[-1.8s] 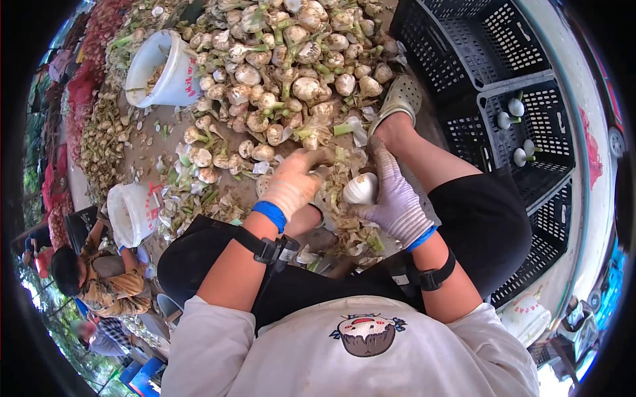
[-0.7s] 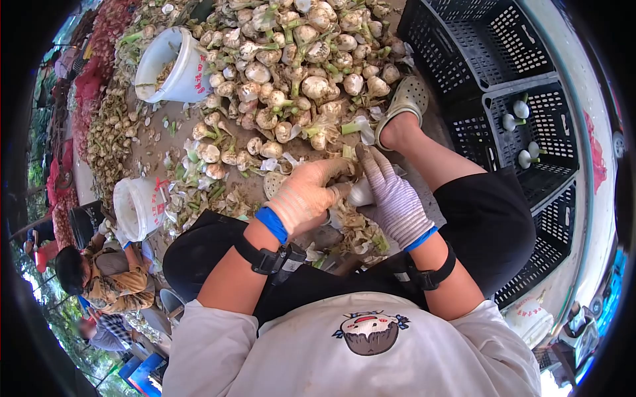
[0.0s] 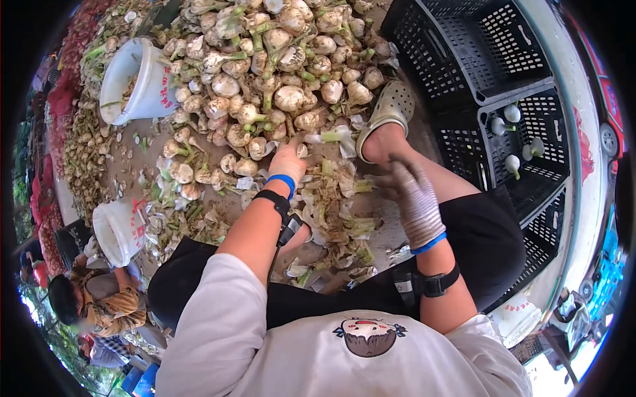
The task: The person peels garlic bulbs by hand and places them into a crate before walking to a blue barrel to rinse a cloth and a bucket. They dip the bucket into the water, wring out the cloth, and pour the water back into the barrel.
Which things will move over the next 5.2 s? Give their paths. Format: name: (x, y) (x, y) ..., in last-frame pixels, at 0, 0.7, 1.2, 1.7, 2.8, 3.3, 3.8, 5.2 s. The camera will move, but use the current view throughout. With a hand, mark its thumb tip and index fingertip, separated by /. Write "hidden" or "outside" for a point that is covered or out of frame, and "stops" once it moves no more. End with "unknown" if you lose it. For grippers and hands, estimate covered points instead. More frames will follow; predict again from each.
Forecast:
garlic bulb with green stalk: (299, 149) (345, 233) (340, 238) (356, 209) (352, 237) (346, 243) (540, 139) (510, 167)
garlic bulb with green stalk: (238, 135) (238, 135) (238, 135) (238, 135) (238, 135) (238, 135) (246, 127) (356, 207)
left hand: (314, 166)/(309, 141) (346, 234)/(341, 212) (329, 244)/(326, 227) (330, 243)/(338, 226) (330, 247)/(340, 220) (273, 213)/(285, 189) (248, 145)/(252, 127) (329, 242)/(335, 219)
right hand: (405, 162)/(398, 155) (339, 244)/(356, 198) (335, 259)/(347, 204) (381, 227)/(356, 202) (355, 222)/(342, 223) (333, 274)/(339, 219) (485, 170)/(463, 158) (377, 232)/(350, 209)

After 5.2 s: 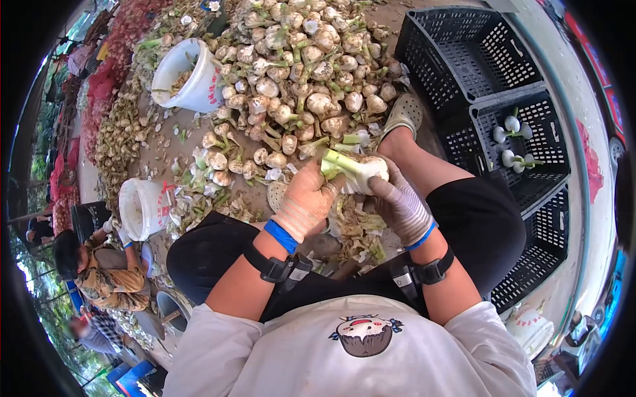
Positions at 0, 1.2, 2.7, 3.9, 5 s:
garlic bulb with green stalk: (368, 173) (363, 210) (509, 141) stops
left hand: (344, 187)/(350, 165) (330, 173)/(338, 153) (358, 238)/(366, 203) (295, 159)/(318, 158) (337, 184)/(332, 169)
right hand: (381, 169)/(362, 163) (350, 212)/(349, 190) (344, 204)/(341, 193) (308, 230)/(315, 242) (340, 196)/(358, 158)

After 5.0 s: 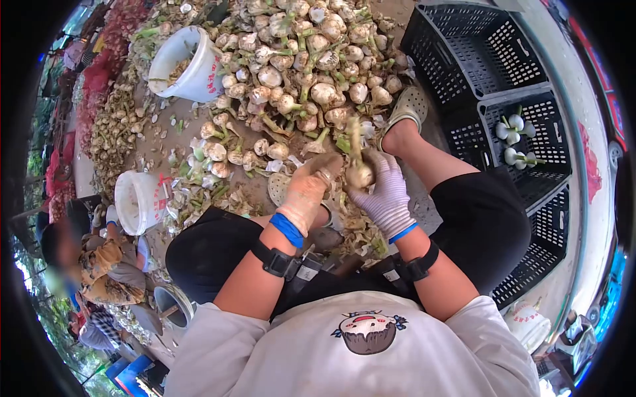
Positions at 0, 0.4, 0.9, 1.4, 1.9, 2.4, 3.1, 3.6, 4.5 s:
garlic bulb with long green stalk: (359, 174) (348, 201) (365, 186) (370, 185) (368, 205) (365, 190) (363, 197) (369, 189) (374, 189)
left hand: (346, 177)/(341, 161) (345, 203)/(347, 179) (331, 203)/(337, 182) (334, 187)/(319, 149) (358, 188)/(360, 164) (328, 169)/(332, 152) (329, 173)/(328, 159) (360, 209)/(351, 177) (355, 196)/(359, 179)
right hand: (349, 190)/(368, 151) (346, 211)/(355, 171) (373, 171)/(360, 158) (386, 155)/(363, 169) (381, 159)/(362, 175) (362, 196)/(360, 163) (374, 186)/(357, 166) (378, 168)/(370, 158) (373, 175)/(373, 163)

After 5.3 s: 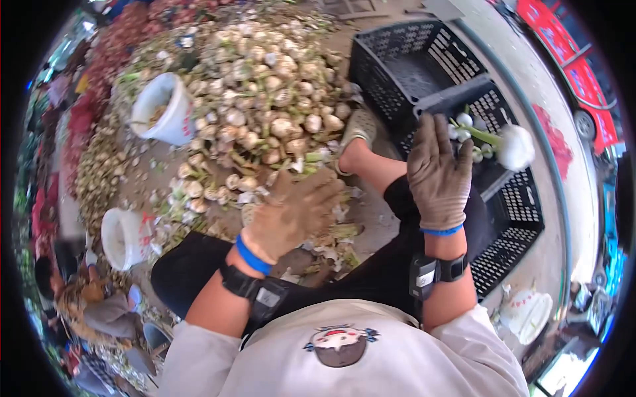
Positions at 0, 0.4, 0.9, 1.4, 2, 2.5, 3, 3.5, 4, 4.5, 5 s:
garlic bulb with long green stalk: (514, 147) (516, 316) hidden hidden hidden hidden hidden hidden hidden hidden hidden
left hand: (301, 192)/(325, 180) (265, 333)/(298, 239) (269, 195)/(289, 156) (271, 79)/(279, 93) (108, 78)/(151, 57) unknown
right hand: (415, 145)/(425, 127) (282, 294)/(276, 282) (243, 188)/(249, 190) (459, 127)/(463, 126) (400, 49)/(397, 55) unknown

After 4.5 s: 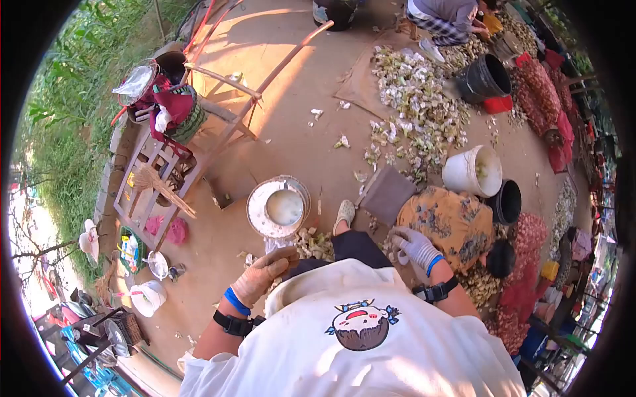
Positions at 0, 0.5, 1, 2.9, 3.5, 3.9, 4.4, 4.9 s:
left hand: (285, 262)/(294, 250) (368, 60)/(384, 72) outside outside outside outside outside outside
right hand: (395, 239)/(394, 236) (385, 67)/(377, 75) outside outside outside outside outside outside

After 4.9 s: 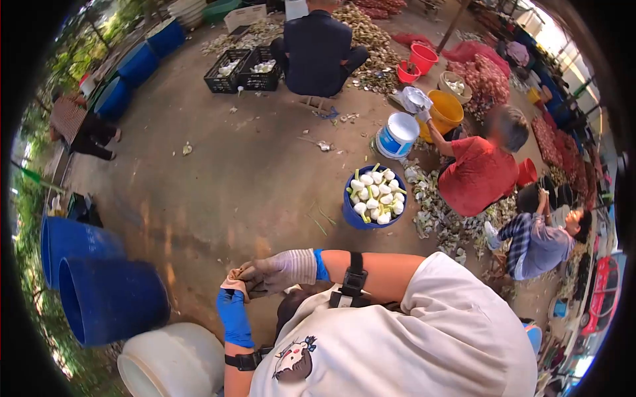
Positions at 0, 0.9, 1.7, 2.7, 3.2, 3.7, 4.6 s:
pair of dirty cloth gloves: (256, 277) (304, 82) (291, 118) (352, 68) (260, 174) (136, 314) (38, 254)
white bucket with blue label: (397, 136) (397, 136) (399, 143) (360, 90) (176, 167) (100, 264) (39, 239)
left hand: (238, 284)/(240, 283) (292, 74)/(295, 76) (287, 106)/(285, 110) (345, 61)/(348, 61) (266, 183)/(261, 195) (132, 331)/(129, 315) (34, 263)/(33, 262)
right hand: (249, 268)/(239, 282) (358, 86)/(355, 90) (367, 140)/(372, 140) (369, 95)/(369, 103) (174, 132)/(187, 142) (89, 241)/(94, 245) (45, 223)/(46, 221)

